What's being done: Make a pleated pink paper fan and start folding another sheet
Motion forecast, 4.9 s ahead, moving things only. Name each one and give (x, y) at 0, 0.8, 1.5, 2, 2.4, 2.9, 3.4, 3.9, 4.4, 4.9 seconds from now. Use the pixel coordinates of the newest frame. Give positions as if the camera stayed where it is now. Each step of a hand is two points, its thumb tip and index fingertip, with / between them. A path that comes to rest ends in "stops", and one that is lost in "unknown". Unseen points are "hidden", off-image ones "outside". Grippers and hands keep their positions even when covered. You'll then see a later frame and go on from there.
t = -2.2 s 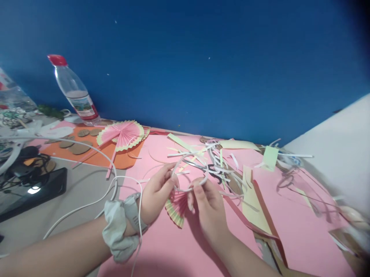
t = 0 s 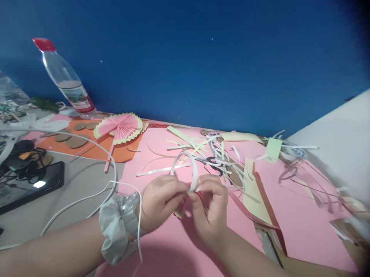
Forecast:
thin white tape roll: (184, 172) (183, 173) (182, 171) (179, 169) (177, 169) stops
left hand: (185, 191)/(191, 195) (185, 191)/(188, 194) (184, 189)/(189, 188) (181, 185)/(188, 181) (178, 183)/(186, 179) (177, 179)/(183, 173) (179, 177)/(181, 175) (179, 184)/(186, 187) (176, 179)/(181, 178) (177, 179)/(182, 179)
right hand: (193, 193)/(198, 190) (195, 190)/(197, 186) (194, 187)/(197, 183) (194, 186)/(192, 183) (190, 190)/(191, 185) (186, 188)/(184, 184) (182, 193)/(178, 192) (193, 187)/(192, 187) (185, 184)/(184, 182) (185, 187)/(184, 183)

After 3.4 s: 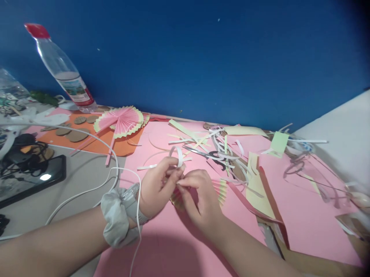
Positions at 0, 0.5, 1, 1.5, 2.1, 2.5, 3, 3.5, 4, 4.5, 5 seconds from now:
thin white tape roll: (176, 162) (180, 163) (178, 162) (178, 163) (178, 164) (179, 163) (180, 164) (177, 165) (179, 169) (178, 168) (176, 167)
left hand: (181, 170)/(183, 169) (181, 177)/(188, 180) (178, 173)/(183, 171) (179, 172)/(184, 172) (177, 174)/(183, 173) (179, 179)/(186, 182) (188, 185)/(189, 180) (184, 179)/(180, 186) (185, 179)/(181, 188) (182, 180)/(179, 190) (179, 177)/(178, 187)
right hand: (184, 186)/(180, 185) (195, 180)/(194, 180) (188, 178)/(187, 176) (187, 180)/(186, 176) (183, 186)/(186, 178) (187, 182)/(190, 192) (194, 180)/(189, 188) (188, 184)/(185, 191) (186, 186)/(181, 192) (188, 185)/(182, 192) (190, 179)/(182, 186)

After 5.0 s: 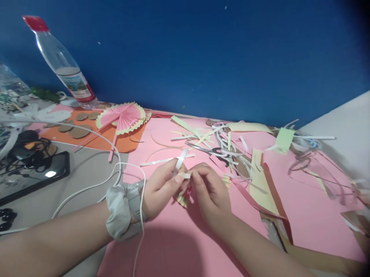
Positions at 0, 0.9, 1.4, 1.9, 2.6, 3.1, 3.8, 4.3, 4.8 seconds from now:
thin white tape roll: (180, 163) (181, 164) (180, 161) (179, 160) (177, 160) (176, 159) (175, 158) (171, 155) (172, 155)
left hand: (184, 172)/(182, 183) (186, 175)/(184, 183) (185, 172)/(185, 181) (186, 169)/(185, 180) (186, 168)/(185, 179) (184, 167)/(184, 176) (180, 166)/(184, 175) (174, 162)/(180, 174) (175, 161)/(180, 172)

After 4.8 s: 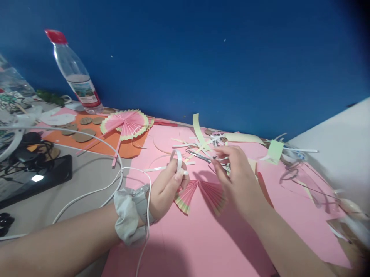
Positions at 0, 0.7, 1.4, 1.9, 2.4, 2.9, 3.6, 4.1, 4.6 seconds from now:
thin white tape roll: (177, 163) (184, 167) (187, 166) (189, 160) (211, 154) (216, 195) (221, 191) (212, 197) (210, 197)
pleated pink paper fan without handles: (198, 190) (198, 190) (198, 190) (198, 190) (198, 190) (199, 192) (191, 208) (190, 205) (190, 205)
left hand: (181, 169)/(184, 179) (186, 174)/(199, 174) (194, 176)/(195, 186) (192, 176)/(197, 185) (193, 182)/(202, 172) (195, 186)/(195, 168) (204, 219)/(189, 203) (196, 210)/(186, 198) (194, 209)/(188, 196)
right hand: (216, 159)/(216, 164) (196, 179)/(192, 174) (215, 166)/(215, 169) (266, 159)/(275, 141) (221, 163)/(213, 170) (230, 217)/(216, 216) (238, 209)/(224, 207) (228, 214)/(213, 211) (224, 214)/(211, 211)

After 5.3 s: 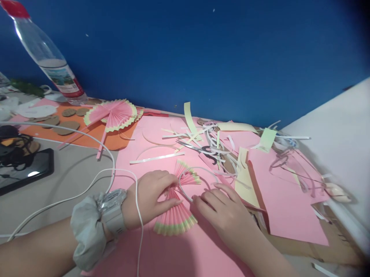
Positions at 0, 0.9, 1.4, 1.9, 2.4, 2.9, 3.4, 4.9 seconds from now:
thin white tape roll: (198, 185) (197, 186) (197, 186) (198, 185) (201, 185) (203, 183) (206, 184) (211, 184)
left hand: (183, 199)/(178, 188) (174, 192)/(179, 190) (173, 190)/(179, 187) stops
right hand: (207, 202)/(195, 200) (205, 202)/(194, 201) (204, 203)/(193, 200) (205, 202)/(197, 201) (205, 202)/(198, 202) (202, 199)/(202, 203) (202, 195)/(206, 204) (204, 195)/(209, 205)

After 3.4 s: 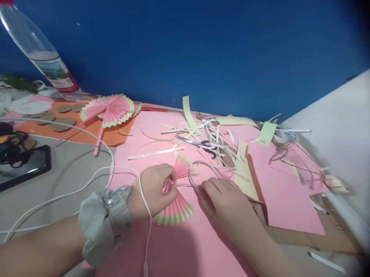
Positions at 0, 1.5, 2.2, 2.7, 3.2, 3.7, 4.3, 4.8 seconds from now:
thin white tape roll: (205, 178) (210, 178) (211, 180) (214, 180) (211, 180) stops
left hand: (171, 184)/(175, 184) (173, 183)/(175, 182) (176, 184)/(180, 176) (178, 182)/(181, 182) (176, 182)/(179, 182) (174, 182)/(179, 183) (172, 184)/(176, 185) (171, 184)/(175, 185)
right hand: (201, 189)/(206, 197) (204, 189)/(208, 198) (201, 188)/(207, 199) (204, 192)/(212, 206) (203, 191)/(211, 203) (203, 192)/(210, 203) (202, 191)/(209, 202) (200, 191)/(208, 201)

